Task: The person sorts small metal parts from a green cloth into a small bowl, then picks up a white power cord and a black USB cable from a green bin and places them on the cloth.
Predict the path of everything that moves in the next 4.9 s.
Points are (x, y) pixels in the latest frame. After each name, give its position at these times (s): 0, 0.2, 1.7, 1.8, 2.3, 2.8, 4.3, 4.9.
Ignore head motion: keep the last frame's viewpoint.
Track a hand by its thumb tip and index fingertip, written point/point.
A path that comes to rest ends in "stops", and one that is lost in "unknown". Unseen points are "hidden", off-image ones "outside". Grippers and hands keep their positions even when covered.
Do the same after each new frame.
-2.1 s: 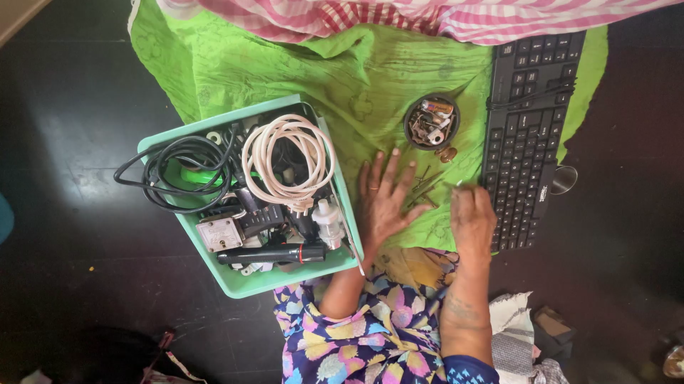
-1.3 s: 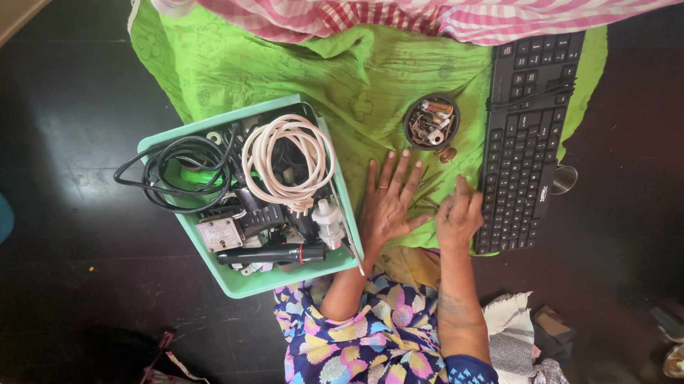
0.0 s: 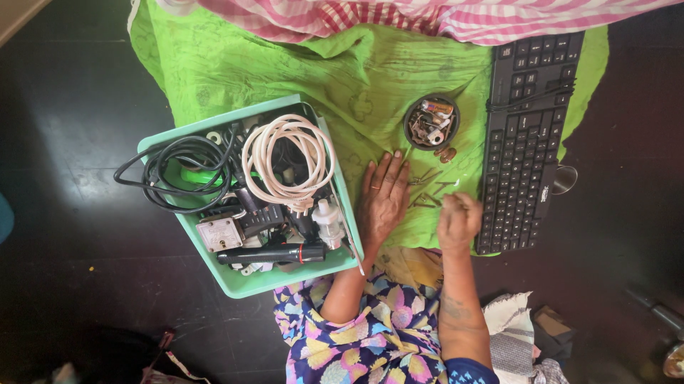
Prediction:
right hand: (447, 199)/(445, 193) (445, 193)/(444, 189) (439, 195)/(437, 192) (446, 191)/(444, 188) (446, 147)/(440, 134) (463, 175)/(461, 167) (450, 164)/(456, 153) (453, 167)/(463, 153)

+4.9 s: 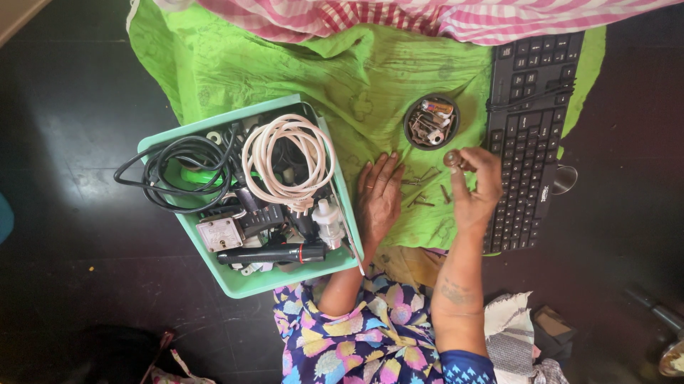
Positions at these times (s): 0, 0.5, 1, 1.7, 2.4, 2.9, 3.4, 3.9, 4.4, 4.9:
round brass fitting: (453, 159) (445, 125) stops
right hand: (454, 166)/(464, 152) (442, 133)/(450, 122) (448, 135)/(451, 117) (444, 200)/(451, 191) (448, 180)/(450, 175) (440, 174)/(447, 172) (465, 138)/(469, 132) (462, 132)/(465, 127) (469, 133)/(471, 127) (464, 127)/(467, 121)

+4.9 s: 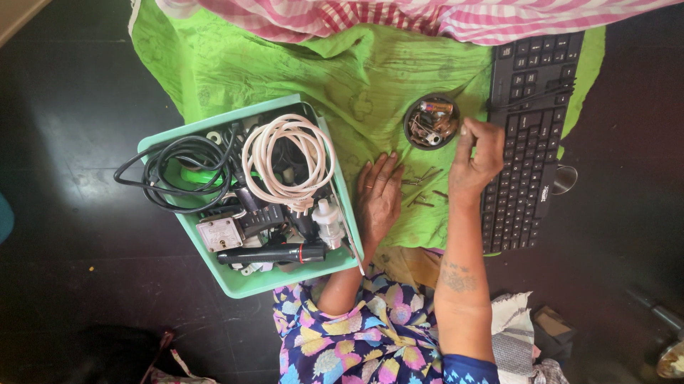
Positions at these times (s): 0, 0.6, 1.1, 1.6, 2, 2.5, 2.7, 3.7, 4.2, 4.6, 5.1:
thin metal nail: (431, 177) (431, 177) (431, 177) (431, 177) (431, 177) (431, 177) (431, 177) (431, 177) (431, 177) (445, 170) hidden
left hand: (397, 186)/(400, 167) (396, 188)/(402, 167) (396, 187)/(401, 166) (396, 188)/(401, 166) (397, 187)/(401, 166) (396, 186)/(401, 165) (396, 188)/(401, 166) (422, 216)/(402, 177) (426, 212)/(382, 167) (421, 204)/(385, 166) (412, 198)/(386, 166)
right hand: (465, 126)/(468, 120) (468, 148)/(462, 124) (447, 200)/(452, 192) (466, 199)/(466, 195) (458, 178)/(456, 166) (429, 137)/(428, 127) (445, 175)/(446, 167) (455, 205)/(458, 202) (460, 203)/(460, 200) (452, 179)/(453, 172) (430, 132)/(426, 109)

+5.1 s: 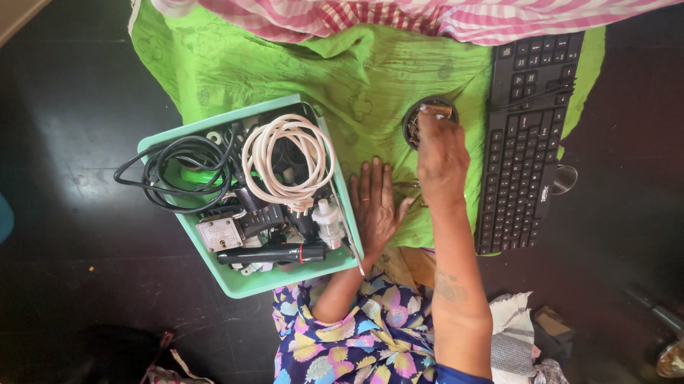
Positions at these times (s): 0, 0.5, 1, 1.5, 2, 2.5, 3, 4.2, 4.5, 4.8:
thin metal nail: hidden hidden hidden (436, 179) (456, 141) (436, 136) hidden hidden hidden hidden
thin metal nail: hidden hidden hidden (432, 178) (432, 178) (432, 178) (432, 178) (436, 179) (448, 169) (436, 135)
left hand: (411, 198)/(386, 166) (402, 194)/(386, 165) (385, 196)/(385, 169) stops
right hand: (429, 132)/(425, 109) (406, 142)/(400, 115) (435, 188)/(425, 171) (440, 184)/(444, 183) (464, 153)/(465, 144) (445, 141)/(467, 125) (451, 142)/(462, 125) (442, 185)/(441, 181) (454, 179)/(456, 176) (438, 149)/(440, 145)

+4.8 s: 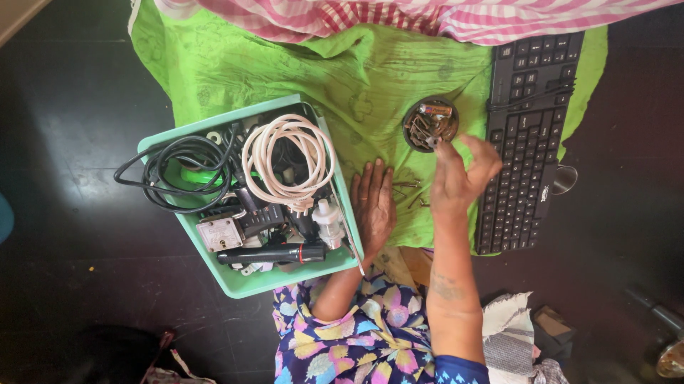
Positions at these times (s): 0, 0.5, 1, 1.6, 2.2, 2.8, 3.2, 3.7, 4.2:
left hand: (387, 197)/(388, 170) (387, 195)/(388, 169) (412, 209)/(379, 162) (424, 202)/(378, 161) (422, 201)/(379, 161) (423, 201)/(378, 160) (423, 201)/(379, 161) (422, 201)/(379, 161) (414, 198)/(380, 162)
right hand: (439, 149)/(440, 145) (425, 123)/(430, 109) (409, 197)/(402, 179) (439, 177)/(442, 174) (429, 134)/(428, 124) (428, 191)/(421, 175) (446, 180)/(447, 176) (449, 148)/(455, 146) (447, 157)/(451, 154)

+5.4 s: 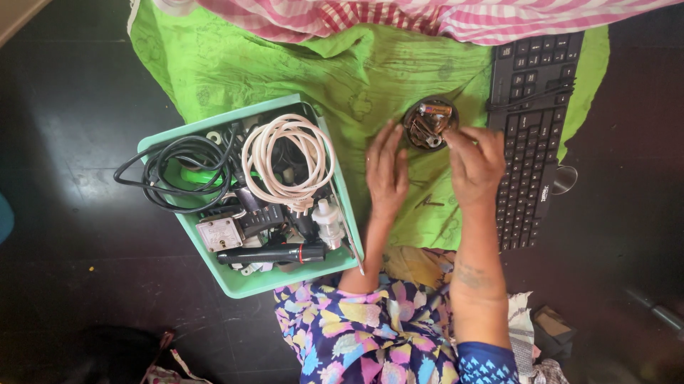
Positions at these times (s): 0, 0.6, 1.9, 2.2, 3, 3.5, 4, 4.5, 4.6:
left hand: (401, 150)/(397, 127) (405, 137)/(415, 110) (400, 139)/(404, 115) (408, 136)/(414, 108) (411, 134)/(399, 108) (411, 154)/(392, 126) (417, 153)/(398, 123) (404, 162)/(398, 139) (406, 175)/(407, 153)
right hand: (450, 143)/(447, 133) (436, 186)/(436, 176) (434, 120)/(431, 114) (424, 122)/(424, 113) (410, 116)/(415, 98) (411, 119)/(416, 100) (414, 130)/(440, 88) (410, 155)/(464, 124) (414, 150)/(464, 123)

